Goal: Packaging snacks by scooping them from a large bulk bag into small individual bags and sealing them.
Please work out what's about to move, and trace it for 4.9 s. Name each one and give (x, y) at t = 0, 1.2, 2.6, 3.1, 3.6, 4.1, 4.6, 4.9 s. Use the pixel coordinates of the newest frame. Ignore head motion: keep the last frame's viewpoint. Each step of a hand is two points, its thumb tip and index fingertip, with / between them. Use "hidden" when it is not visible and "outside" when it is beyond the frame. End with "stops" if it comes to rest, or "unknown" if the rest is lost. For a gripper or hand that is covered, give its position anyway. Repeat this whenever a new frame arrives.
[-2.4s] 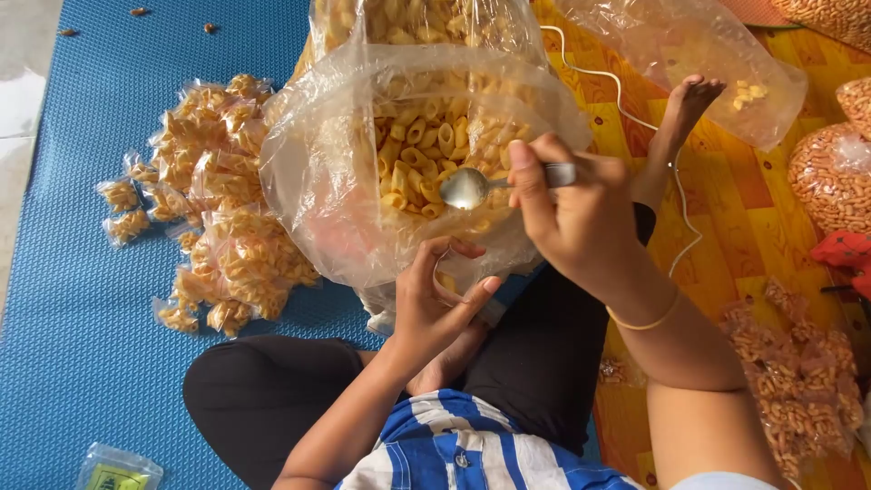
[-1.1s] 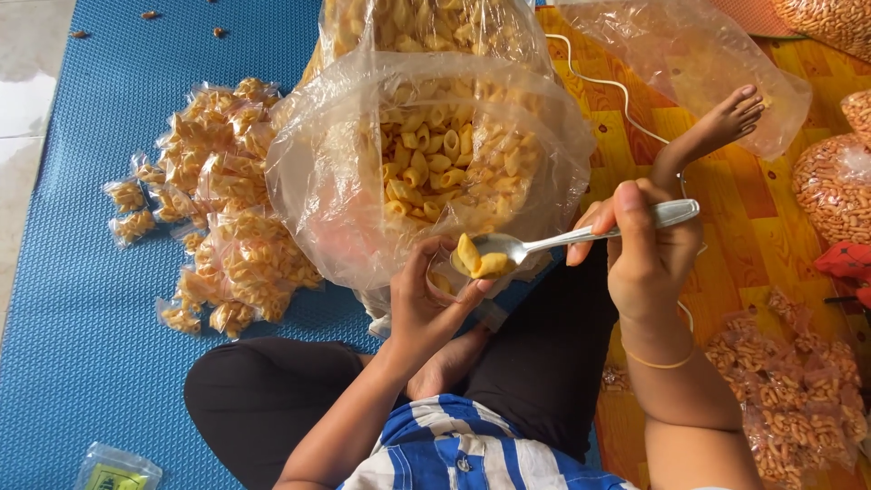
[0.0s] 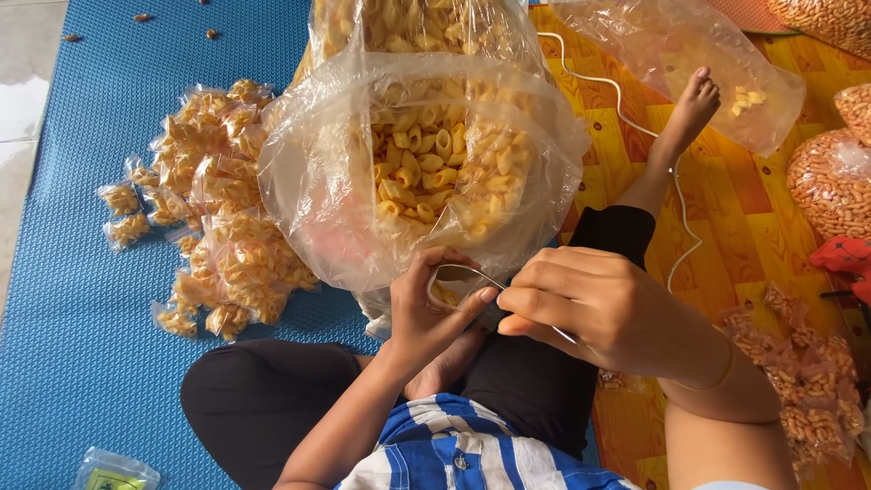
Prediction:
metal spoon: (504, 287) (502, 187) (518, 311) (484, 197) (504, 185) (553, 212) (503, 164) (488, 173)
left hand: (496, 289)/(461, 256) (486, 286)/(461, 256) (489, 306)/(472, 264) (492, 297)/(467, 257) (480, 285)/(460, 251) stops
right hand: (502, 317)/(509, 315) (544, 162)/(515, 192) (523, 350)/(530, 333) (504, 186)/(495, 206) (539, 161)/(515, 192) (605, 173)/(574, 211) (539, 150)/(519, 175) (513, 153)/(499, 183)

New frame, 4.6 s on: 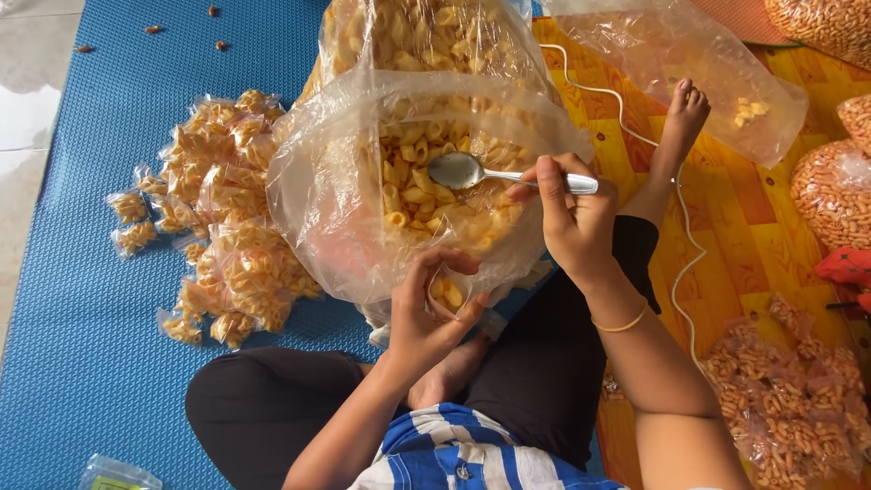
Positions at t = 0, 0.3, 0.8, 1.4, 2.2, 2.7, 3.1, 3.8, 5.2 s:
metal spoon: (509, 176) (494, 184) (552, 214) (523, 309) (588, 236) (518, 267) (531, 268) (536, 266) (551, 273)
small clear zip bag: (448, 291) (447, 290) (442, 288) (449, 288) (476, 305) (476, 315) (468, 289) (471, 281) (480, 279)
left hand: (490, 294)/(461, 253) (489, 293)/(460, 252) (488, 289)/(457, 250) (482, 305)/(464, 254) (457, 279)/(487, 230) (466, 285)/(429, 223) (456, 271)/(464, 255) (478, 265)/(471, 260) (465, 251)/(481, 243)
right hand: (545, 163)/(524, 186) (520, 165)/(505, 194) (601, 177)/(571, 215) (546, 358)/(533, 325) (657, 223)/(595, 250) (468, 285)/(461, 278) (477, 256)/(476, 251) (481, 255)/(484, 247) (511, 241)/(504, 245)

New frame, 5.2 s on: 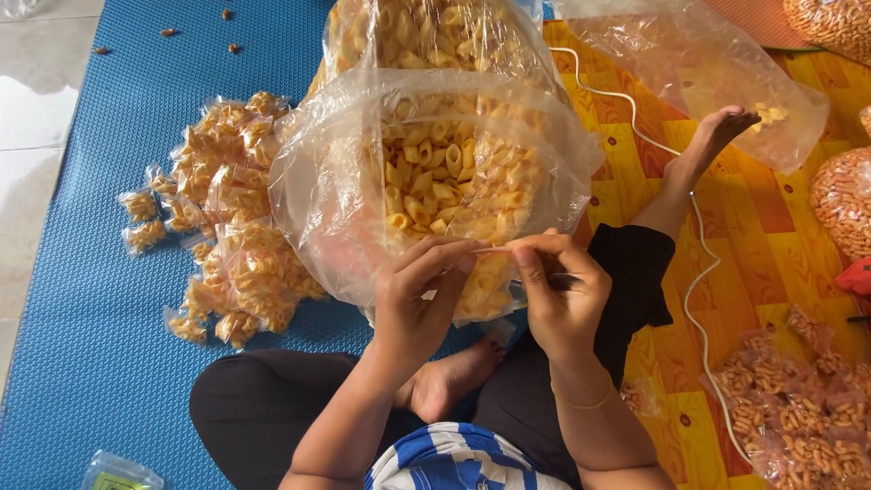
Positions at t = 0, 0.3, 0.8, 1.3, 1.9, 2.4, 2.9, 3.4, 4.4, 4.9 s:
metal spoon: (558, 279) (539, 299) (599, 320) (593, 313) (574, 306) (575, 310) (547, 321) (515, 324) (534, 322) (523, 326)
small clear zip bag: (483, 283) (421, 306) (148, 241) (201, 278) hidden hidden hidden hidden hidden hidden
small clear zip bag: hidden hidden hidden hidden hidden hidden (469, 335) (447, 308) (436, 311) (438, 321)
left hand: (467, 255)/(485, 246) (405, 275)/(421, 274) (139, 230)/(141, 236) (208, 279)/(199, 270) (460, 345)/(465, 344) (489, 342)/(490, 341) (440, 327)/(444, 330) (405, 298)/(408, 304) (447, 298)/(442, 298) (432, 305)/(442, 308)
right hand: (516, 245)/(509, 249) (502, 271)/(502, 278) (641, 295)/(600, 298) (627, 283)/(597, 294) (613, 267)/(574, 289) (609, 269)/(576, 290) (542, 294)/(527, 291) (488, 298)/(484, 294) (473, 295)/(474, 292) (466, 304)/(465, 307)

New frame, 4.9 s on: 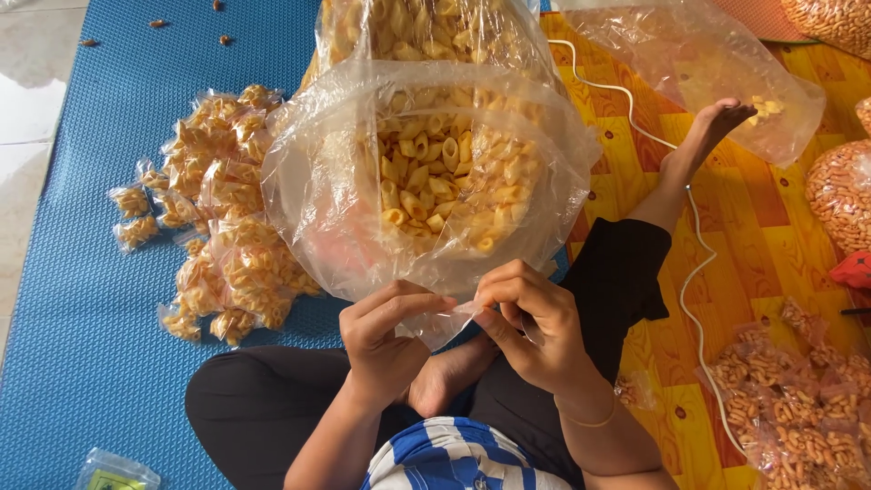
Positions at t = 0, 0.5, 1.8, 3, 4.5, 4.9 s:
metal spoon: (528, 327) (532, 323) (535, 327) (539, 358) (588, 364) (593, 182)
small clear zip bag: (441, 323) (434, 298) (430, 327) (434, 346) (475, 371) (493, 361)
left hand: (434, 305)/(445, 309) (444, 328)/(427, 256) (447, 319)/(437, 291) (447, 358)/(438, 320) (512, 373)/(508, 328) (529, 362)/(524, 328)
right hand: (470, 305)/(469, 308) (482, 285)/(478, 288) (469, 317)/(476, 313) (488, 397)/(437, 331) (519, 475)/(480, 373) (660, 182)/(545, 147)

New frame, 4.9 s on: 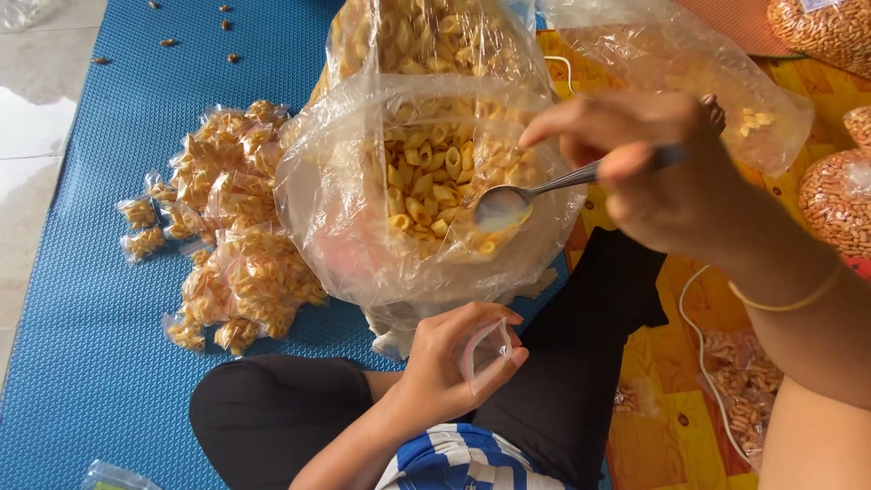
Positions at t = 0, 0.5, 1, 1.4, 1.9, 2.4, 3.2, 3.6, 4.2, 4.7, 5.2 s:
metal spoon: (572, 178) (514, 242) (507, 238) (510, 198) (536, 246) (485, 282) (518, 206) (499, 218) (552, 206) (529, 259) (613, 252)
small clear zip bag: (486, 355) (452, 322) (444, 316) (445, 322) (428, 317) (406, 325) (425, 277) (431, 279) (434, 276) (464, 294) (486, 310)
left hand: (521, 356)/(516, 324) (485, 322)/(479, 291) (480, 315)/(468, 284) (481, 325)/(473, 286) (468, 316)/(454, 281) (448, 309)/(423, 283) (471, 260)/(450, 251) (472, 260)/(452, 251) (475, 255)/(453, 245) (503, 287)/(470, 250) (518, 321)/(493, 285)
right hand: (625, 173)/(530, 151) (525, 260)/(508, 243) (528, 259)/(504, 242) (522, 218)/(501, 199) (546, 271)/(526, 259) (485, 298)/(469, 283) (528, 212)/(512, 218) (503, 201)/(494, 224) (596, 177)/(571, 205) (529, 233)/(525, 273) (614, 258)/(613, 271)

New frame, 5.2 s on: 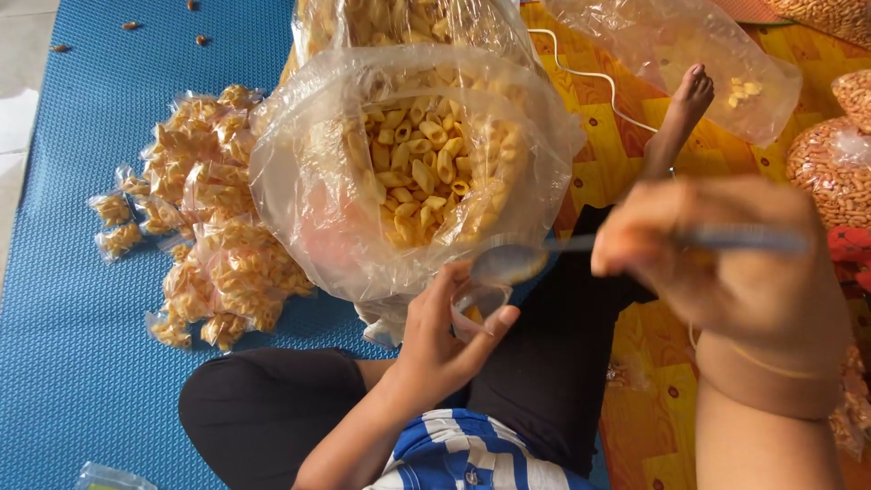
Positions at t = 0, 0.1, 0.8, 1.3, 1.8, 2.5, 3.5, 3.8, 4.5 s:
metal spoon: (612, 242) (582, 189) (507, 235) (512, 211) (512, 210) (563, 269) (500, 215) (492, 224) (577, 255)
small clear zip bag: (479, 304) (469, 305) (467, 302) (467, 302) (464, 301) (458, 300) (464, 303) (465, 299) (454, 295)
left hand: (513, 313)/(485, 276) (502, 313)/(479, 273) (495, 308)/(475, 272) (502, 300)/(480, 272) (501, 300)/(477, 273) (488, 295)/(459, 263) (498, 304)/(473, 268) (498, 297)/(473, 265) (483, 294)/(452, 252)
right hand: (614, 249)/(613, 261) (585, 193)/(577, 198) (524, 268)/(498, 244) (518, 202)/(506, 215) (529, 191)/(509, 212) (594, 241)/(578, 272) (520, 204)/(517, 213) (515, 210)/(499, 238) (631, 230)/(618, 255)

